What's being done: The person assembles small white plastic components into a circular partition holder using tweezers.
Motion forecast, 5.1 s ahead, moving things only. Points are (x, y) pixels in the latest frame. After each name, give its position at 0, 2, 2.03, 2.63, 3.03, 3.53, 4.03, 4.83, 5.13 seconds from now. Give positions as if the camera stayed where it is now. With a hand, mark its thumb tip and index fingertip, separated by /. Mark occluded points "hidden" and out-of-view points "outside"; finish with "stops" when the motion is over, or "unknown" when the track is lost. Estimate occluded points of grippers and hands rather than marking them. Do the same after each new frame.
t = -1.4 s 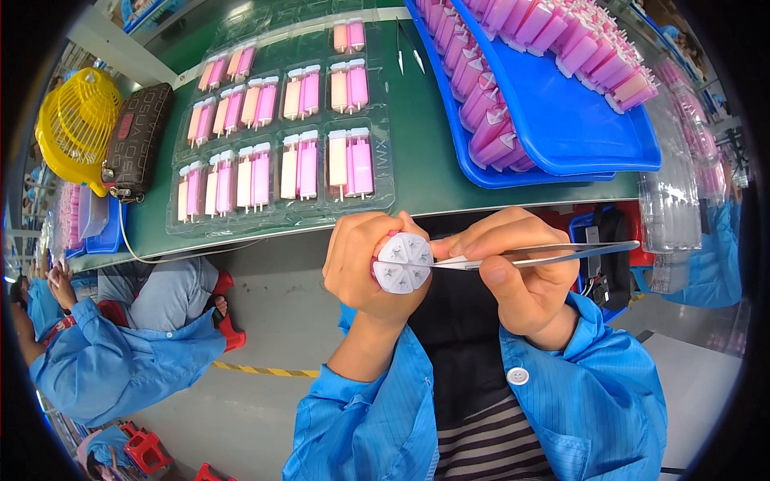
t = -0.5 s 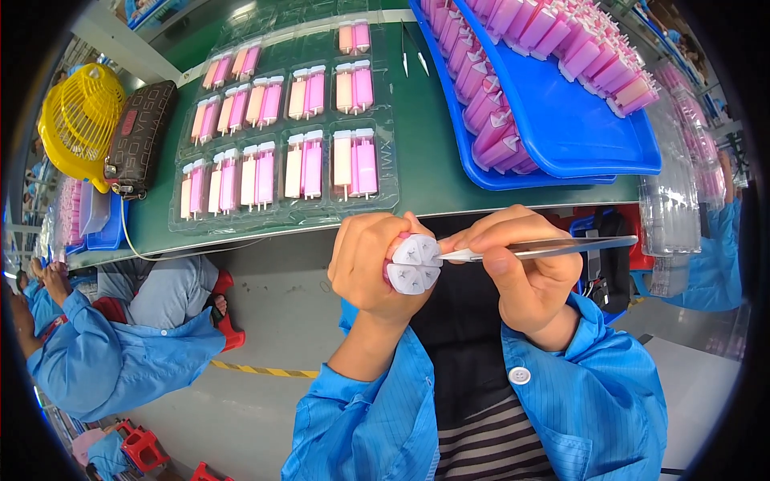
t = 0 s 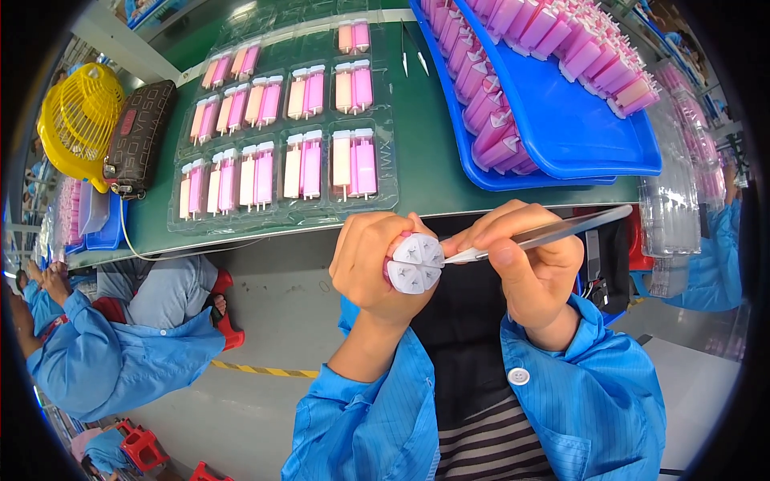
metal tweezers with white tips: (538, 236) (576, 231) (575, 234) (553, 256) (526, 272) (488, 320) (515, 249) (507, 249) (503, 257)
bundle of pink wedge parts with white caps: (414, 263) (415, 255) (416, 255) (423, 259) (429, 259) (422, 252) (256, 54) (289, 40) (321, 45)
left hand: (419, 214)/(410, 224) (436, 226)/(422, 227) (433, 225)/(420, 226) (433, 229)/(424, 225) (461, 250)/(441, 235) (463, 256)/(437, 242) (287, 62)/(264, 62) (316, 44)/(279, 29) (315, 60)/(313, 39)
right hand: (486, 247)/(474, 238) (595, 242)/(525, 198) (591, 246)/(517, 195) (503, 271)/(492, 246) (510, 314)/(463, 253) (446, 341)/(428, 321) (490, 270)/(478, 225) (472, 257)/(465, 229) (457, 260)/(458, 229)

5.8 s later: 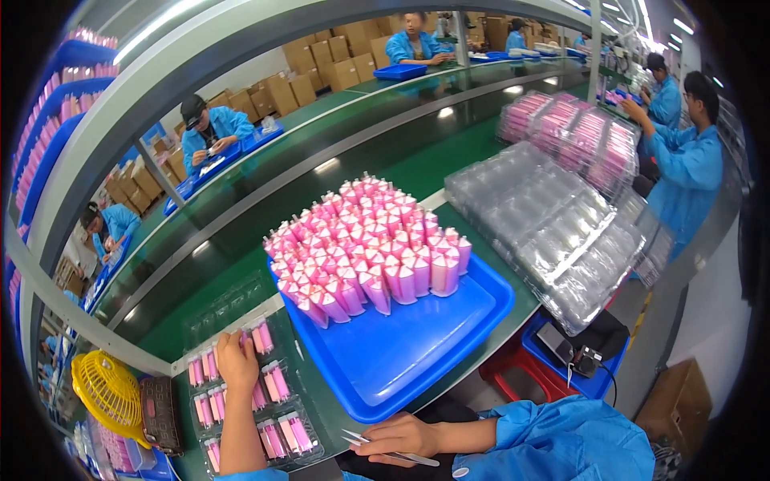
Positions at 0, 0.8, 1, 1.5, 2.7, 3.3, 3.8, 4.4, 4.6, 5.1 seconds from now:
metal tweezers with white tips: (391, 450) (427, 422) (440, 418) (515, 395) (543, 274) (555, 312) (414, 429) (402, 418) (400, 418) (407, 419)
bundle of pink wedge parts with white caps: (244, 340) (231, 356) stops
bundle of pink wedge parts with white caps: hidden hidden hidden hidden (343, 271) (342, 269) (355, 433) (365, 427) (366, 421) (359, 429)
blue tray of pink parts: (385, 301) (385, 301) (385, 301) (385, 301) (393, 277) stops
left hand: (246, 341)/(238, 331) (334, 306)/(290, 290) (333, 300)/(290, 289) (328, 393)/(287, 372) (353, 333)/(309, 311) (360, 272)/(321, 246) (381, 433)/(352, 416) (372, 435)/(360, 408) (377, 437)/(364, 407) (374, 431)/(354, 411)
right hand: (368, 457)/(356, 447) (410, 434)/(403, 427) (417, 428)/(408, 419) (493, 407)/(497, 392) (519, 247)/(527, 234) (530, 282)/(546, 276) (392, 439)/(390, 424) (393, 426)/(368, 408) (389, 417)/(368, 397) (386, 420)/(380, 408)

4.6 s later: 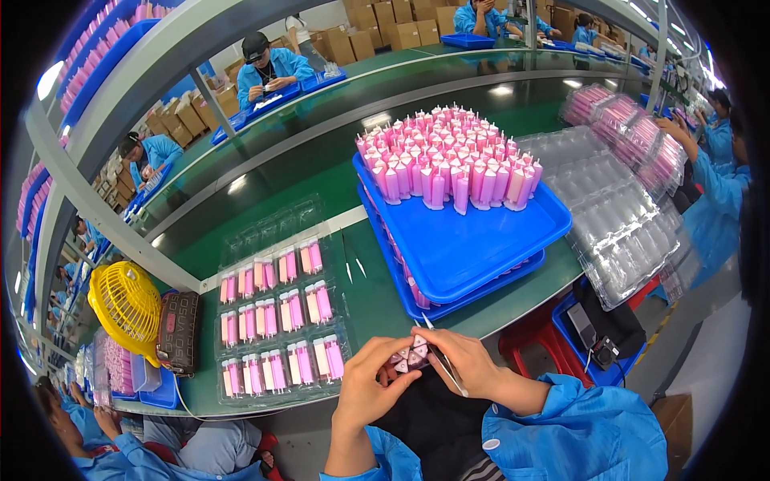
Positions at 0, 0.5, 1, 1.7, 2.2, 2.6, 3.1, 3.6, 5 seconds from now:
metal tweezers with white tips: (443, 357) (450, 359) (467, 360) (466, 369) (482, 328) (457, 370) (449, 381) (453, 379) (454, 377)
bundle of pink wedge parts with white caps: (408, 356) (401, 362) (416, 368) (414, 381) (418, 396) (431, 400) (434, 408) (436, 410) (420, 393)
left hand: (414, 376)/(411, 340) (418, 365)/(403, 341) (402, 374)/(400, 362) (411, 360)/(406, 360) (441, 387)/(424, 381) (450, 414)/(439, 398) (454, 426)/(449, 404) (453, 429)/(450, 404) (437, 398)/(424, 389)
right hand: (430, 356)/(418, 329) (429, 357)/(428, 342) (437, 386)/(440, 348) (447, 376)/(435, 356) (463, 330)/(451, 335) (437, 402)/(425, 388) (427, 420)/(420, 406) (429, 418)/(421, 405) (430, 405)/(425, 383)

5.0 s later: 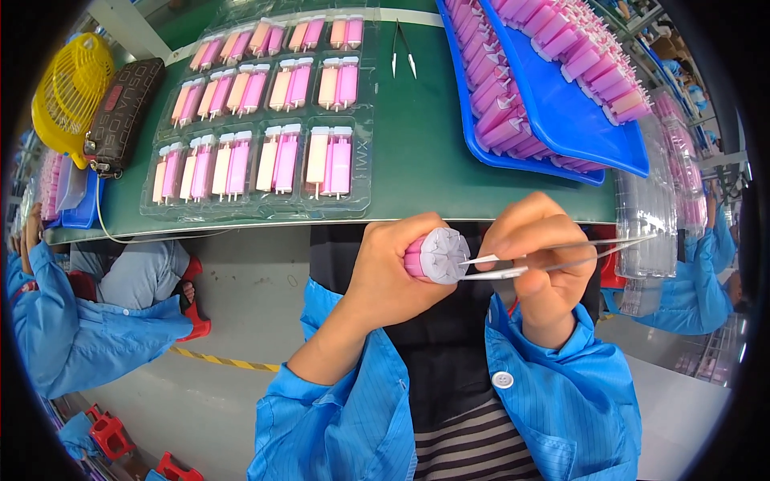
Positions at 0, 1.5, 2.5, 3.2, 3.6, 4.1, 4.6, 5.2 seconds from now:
metal tweezers with white tips: (558, 255) (537, 238) (538, 251) (538, 259) (535, 265) (537, 270) (542, 275) (532, 255)
bundle of pink wedge parts with white caps: (438, 256) (436, 259) (436, 259) (437, 258) (439, 258) (426, 246) stops
left hand: (457, 272)/(449, 252) (459, 271)/(444, 253) (458, 263)/(439, 250) (457, 261)/(443, 245) (463, 265)/(448, 247) (450, 248)/(433, 230) (446, 239)/(425, 221) (435, 232)/(421, 222)
right hand: (505, 283)/(499, 246) (472, 254)/(473, 232) (459, 257)/(468, 242) (459, 264)/(466, 248) (464, 275)/(474, 256) (445, 275)/(452, 250) (460, 304)/(465, 270) (451, 258)/(463, 238)

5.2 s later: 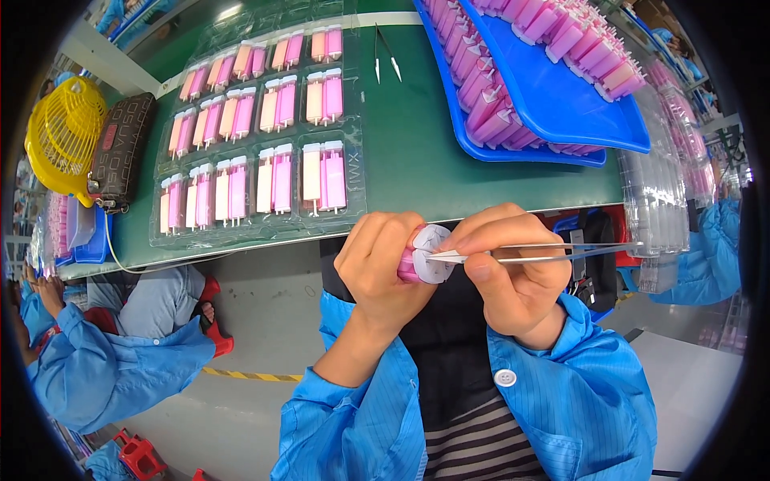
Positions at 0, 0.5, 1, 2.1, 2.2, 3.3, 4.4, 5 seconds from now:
metal tweezers with white tips: (532, 253) (533, 249) (536, 260) (538, 236) (538, 236) (541, 245) (531, 244) (525, 253)
bundle of pink wedge parts with white caps: (427, 255) (427, 254) (427, 254) (426, 263) (427, 263) (418, 264) stops
left hand: (437, 235)/(421, 227) (438, 229)/(418, 224) (441, 233)/(418, 226) (445, 241)/(427, 232) (444, 241)/(426, 233) (433, 225)/(414, 223) (419, 220)/(403, 222) (425, 227)/(404, 223)
right hand: (451, 262)/(460, 242) (456, 257)/(461, 240) (442, 264)/(455, 247) (456, 252)/(462, 235) (456, 252)/(463, 236) (461, 262)/(465, 242) (455, 257)/(457, 237) (441, 259)/(444, 244)

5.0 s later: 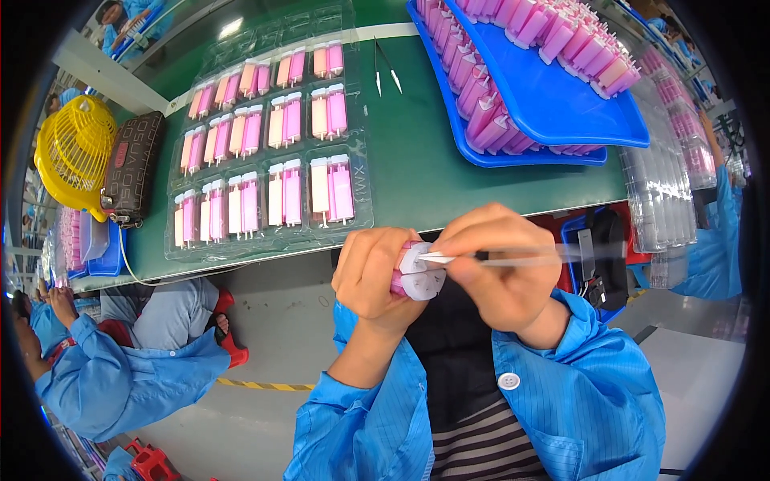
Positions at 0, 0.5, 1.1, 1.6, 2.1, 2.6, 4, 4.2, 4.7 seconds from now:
metal tweezers with white tips: (523, 255) (531, 243) (531, 244) (540, 220) (540, 226) (538, 237) (535, 275) (532, 237) (538, 265)
left hand: (429, 234)/(409, 232) (428, 232)/(413, 232) (428, 236)/(415, 236) (439, 247)/(422, 240) (440, 245)/(420, 239) (441, 248)/(423, 240) (421, 235)/(408, 237) stops
right hand: (443, 264)/(445, 250) (451, 255)/(454, 240) (447, 252)/(455, 238) (478, 241)/(472, 233) (475, 246)/(471, 238) (455, 253)/(462, 240) (447, 267)/(451, 253) (446, 267)/(446, 244) (486, 272)/(473, 244)

